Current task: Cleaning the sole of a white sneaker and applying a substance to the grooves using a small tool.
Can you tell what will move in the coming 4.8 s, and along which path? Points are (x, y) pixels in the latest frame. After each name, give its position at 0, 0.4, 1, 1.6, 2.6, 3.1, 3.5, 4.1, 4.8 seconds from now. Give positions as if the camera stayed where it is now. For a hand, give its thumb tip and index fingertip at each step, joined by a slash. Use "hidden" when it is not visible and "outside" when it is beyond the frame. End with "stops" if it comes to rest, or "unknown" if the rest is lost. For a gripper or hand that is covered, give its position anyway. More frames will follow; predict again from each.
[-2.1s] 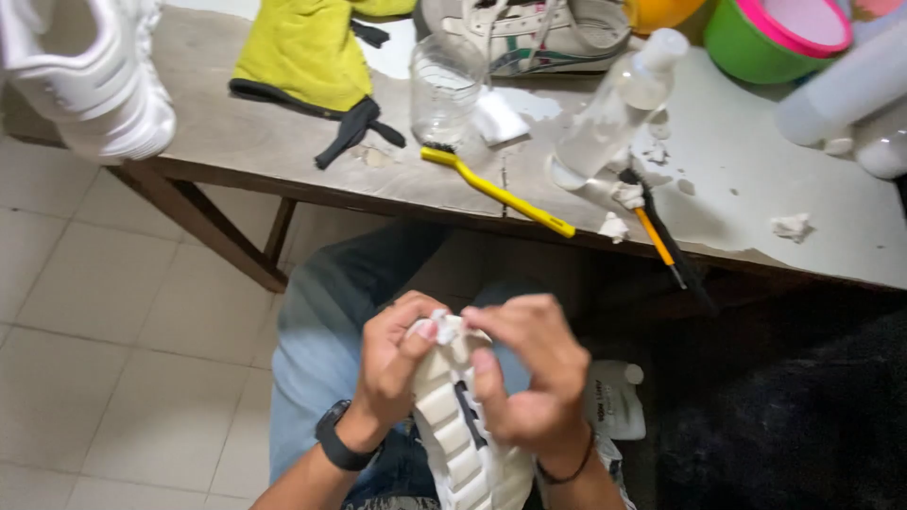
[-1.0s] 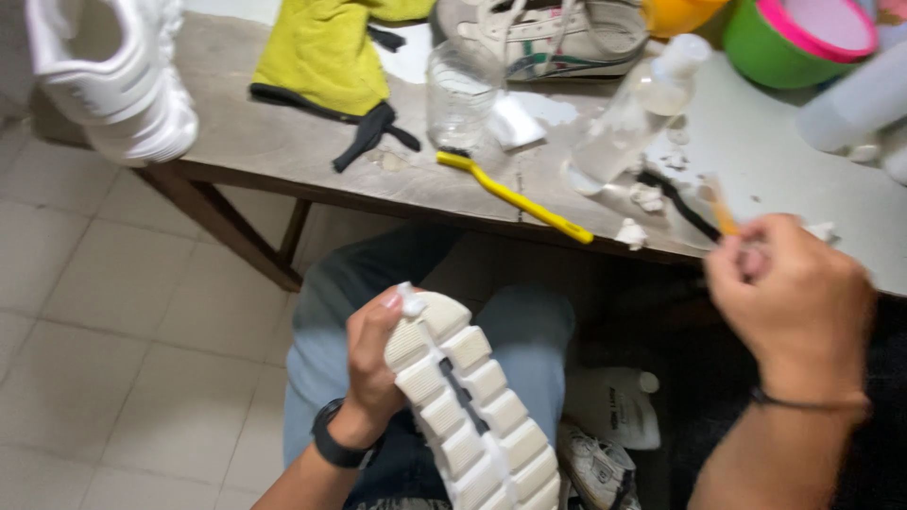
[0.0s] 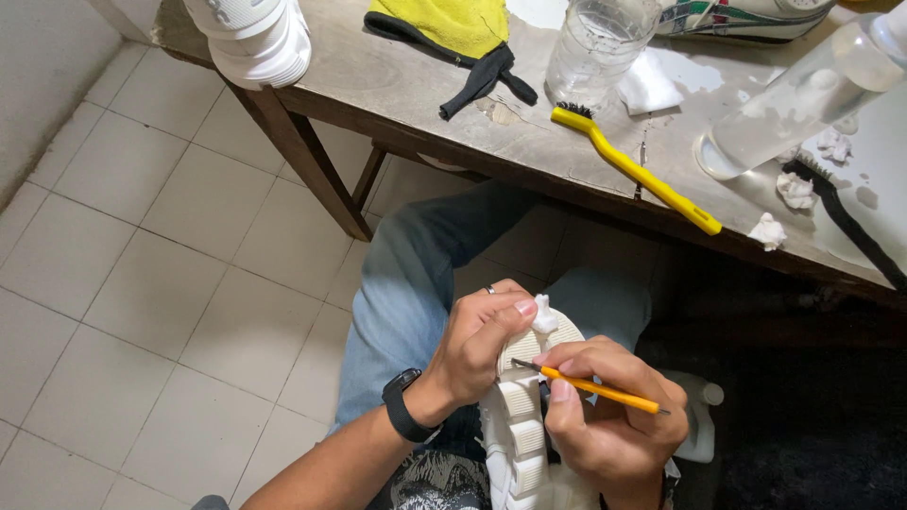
white sneaker with grooved sole: (531, 418) (526, 421) (532, 408) (545, 400) (507, 372) (541, 395) (555, 430) (533, 360) (532, 335)
thin orange-handled pick tool: (595, 388) (589, 409) (579, 399) (596, 381) (809, 173) (851, 253) stops
small white cotton wad: (544, 315) (540, 313) (534, 296) (530, 288) (447, 236) (517, 261) (544, 289) (564, 267) (537, 275)
left hand: (526, 303)/(519, 345) (524, 302)/(503, 344) (517, 288)/(522, 324) (511, 281)/(508, 323) (447, 258)/(441, 236) (500, 257)/(517, 277) (532, 277)/(552, 290) (451, 252)/(550, 268) (469, 261)/(546, 271)
right hand: (556, 374)/(564, 371) (553, 378)/(548, 379) (546, 372)/(544, 368) (549, 373)/(536, 355) (813, 185)/(812, 165) (575, 361)/(574, 315) (554, 316)/(550, 308) (567, 285)/(562, 273) (542, 275)/(543, 272)

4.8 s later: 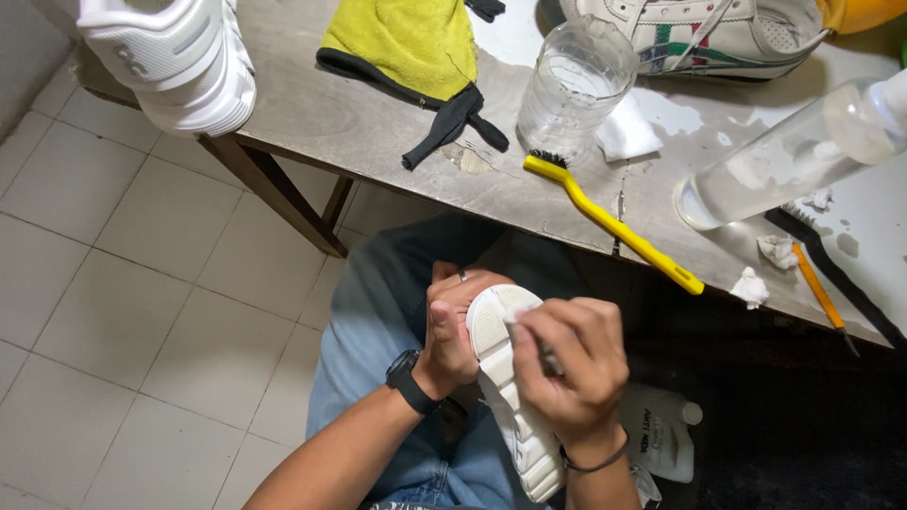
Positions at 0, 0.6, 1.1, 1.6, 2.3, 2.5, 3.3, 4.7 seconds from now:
white sneaker with grooved sole: (510, 385) (510, 386) (505, 403) (503, 395) (504, 399) (505, 399) (511, 404) (521, 410)
small white cotton wad: (513, 320) (496, 314) (499, 332) (502, 351) hidden hidden (518, 353) (559, 310)
left hand: (441, 316)/(522, 310) (442, 320)/(522, 304) (444, 341)/(521, 315) (425, 319)/(517, 315) (448, 314)/(511, 311) (446, 316)/(511, 314) (446, 332)/(514, 323) (432, 340)/(509, 327)
right hand: (518, 319)/(519, 317) (507, 314)/(504, 315) (488, 336)/(490, 333) (508, 350)/(510, 353) (495, 362)/(494, 359) (501, 355)/(499, 354) (534, 353)/(530, 348) (576, 318)/(568, 310)

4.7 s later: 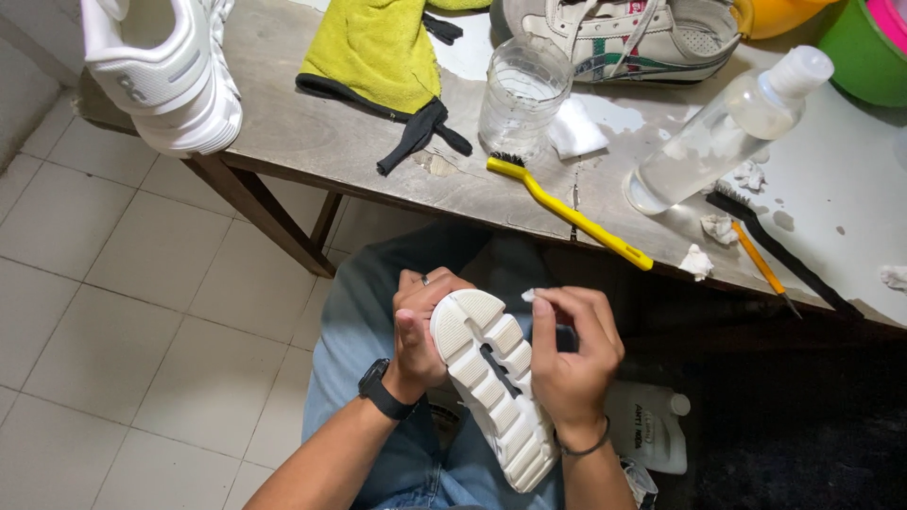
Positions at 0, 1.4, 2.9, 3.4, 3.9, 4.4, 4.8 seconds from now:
thin orange-handled pick tool: (762, 266) (838, 303) (562, 356) (579, 349) (598, 336) (569, 339) (529, 385)
small white cotton wad: (529, 295) (501, 330) (511, 324) (514, 326) (537, 310) (518, 316) (463, 368)
left hand: (406, 319)/(484, 313) (461, 302)/(494, 309) (468, 309)/(487, 316) (463, 303)/(484, 314) (464, 308)/(484, 315) (465, 314)/(483, 320) (427, 304)/(487, 320)
right hand: (544, 301)/(537, 294) (831, 304)/(805, 322) (527, 334)/(520, 327) (545, 331)/(531, 330) (568, 319)/(555, 314) (537, 319)/(528, 316) (482, 375)/(476, 367)

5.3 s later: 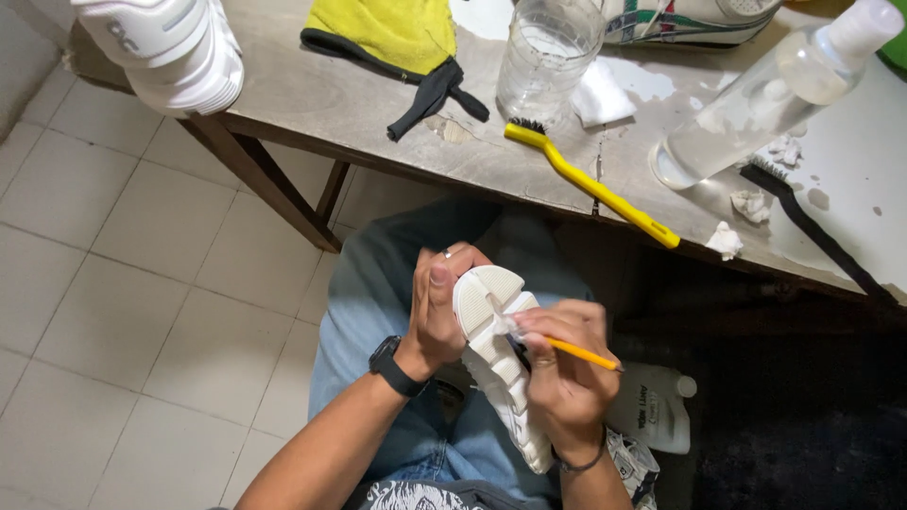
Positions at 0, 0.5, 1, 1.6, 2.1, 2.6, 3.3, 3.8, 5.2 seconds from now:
thin orange-handled pick tool: (574, 350) (579, 336) (599, 335) (576, 363) (554, 377) (553, 365) (557, 375) (589, 337) (582, 339)
small white cotton wad: (506, 326) (514, 309) (527, 313) (511, 347) (504, 348) (497, 348) (497, 354) (526, 327) (527, 330)
right hand: (532, 330)/(522, 329) (542, 317)/(530, 315) (557, 319)/(547, 319) (533, 353)/(526, 349) (511, 360)/(502, 355) (516, 353)/(509, 348) (515, 362)/(507, 356) (552, 326)/(540, 321) (547, 328)/(538, 324)

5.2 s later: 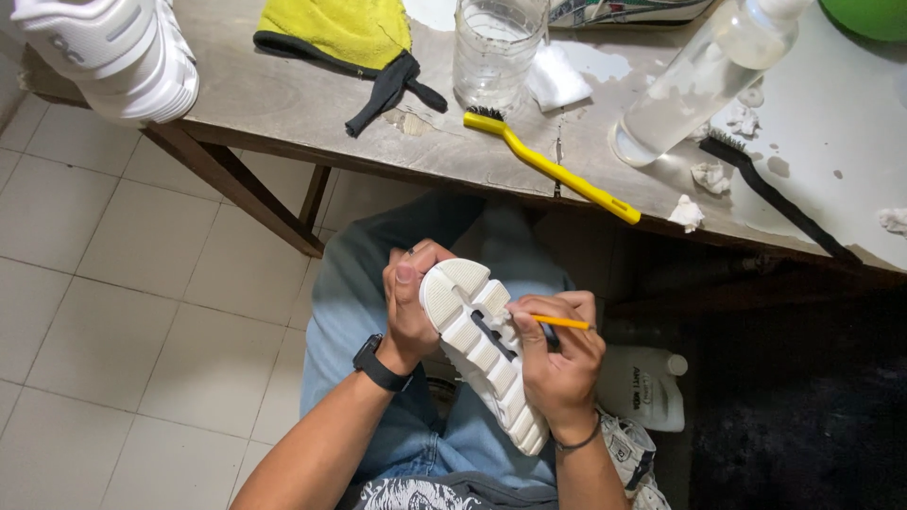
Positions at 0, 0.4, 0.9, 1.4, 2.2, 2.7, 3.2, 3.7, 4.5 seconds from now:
thin orange-handled pick tool: (554, 320) (606, 334) (595, 337) (566, 345) (553, 371) (607, 371) (607, 383) (586, 393) (592, 356)
small white cotton wad: (500, 316) (537, 320) (540, 320) (509, 337) (495, 367) (537, 366) (544, 363) (524, 378) (537, 342)
right hand: (519, 312)/(511, 310) (564, 321)/(553, 320) (563, 320)/(552, 315) (529, 334)/(521, 338) (514, 369)/(505, 363) (565, 365)/(553, 364) (568, 361)/(559, 359) (547, 385)/(538, 383) (563, 341)/(552, 340)

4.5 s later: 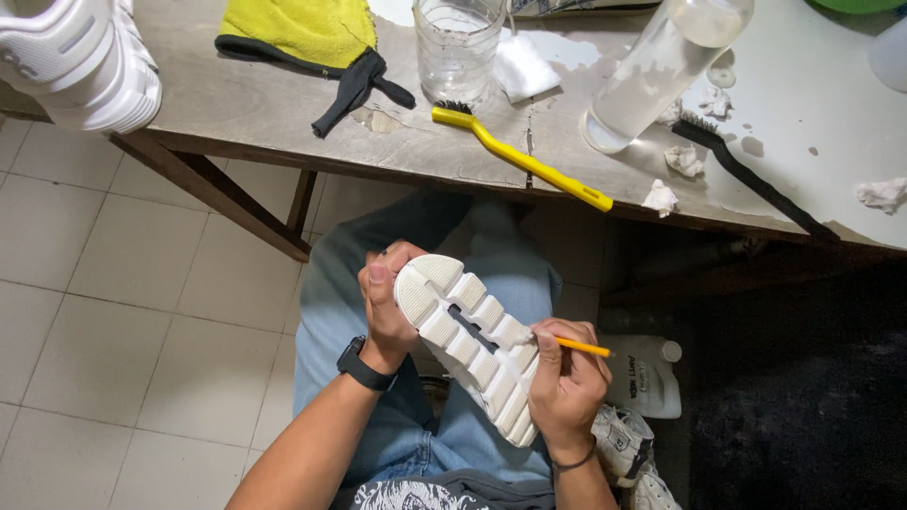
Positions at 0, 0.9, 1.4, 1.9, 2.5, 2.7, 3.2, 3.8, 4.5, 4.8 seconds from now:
white sneaker with grooved sole: (469, 348) (461, 343) (456, 334) (459, 338) (460, 338) (459, 338) (458, 338) (459, 339) (462, 338) (468, 342)
thin orange-handled pick tool: (577, 346) (518, 354) (491, 360) (509, 353) (506, 352) (518, 355) (511, 357) (510, 356) (514, 355) (527, 374)
small white cotton wad: (522, 334) (456, 314) (454, 314) (459, 318) (457, 317) (460, 320) (459, 319) (457, 316) (464, 319) (482, 340)
left hand: (378, 268)/(438, 283) (391, 299)/(459, 294) (388, 302)/(459, 293) (379, 294)/(452, 292) (382, 288)/(453, 292) (379, 290)/(450, 293) (380, 295)/(448, 294) (382, 290)/(452, 291) stops
right hand: (547, 332)/(537, 331) (475, 328)/(475, 323) (454, 333)/(459, 321) (473, 329)/(474, 332) (468, 326)/(470, 326) (476, 332)/(474, 327) (473, 328)/(474, 333) (469, 326)/(471, 326) (476, 329)/(480, 332) (491, 349)/(494, 352)

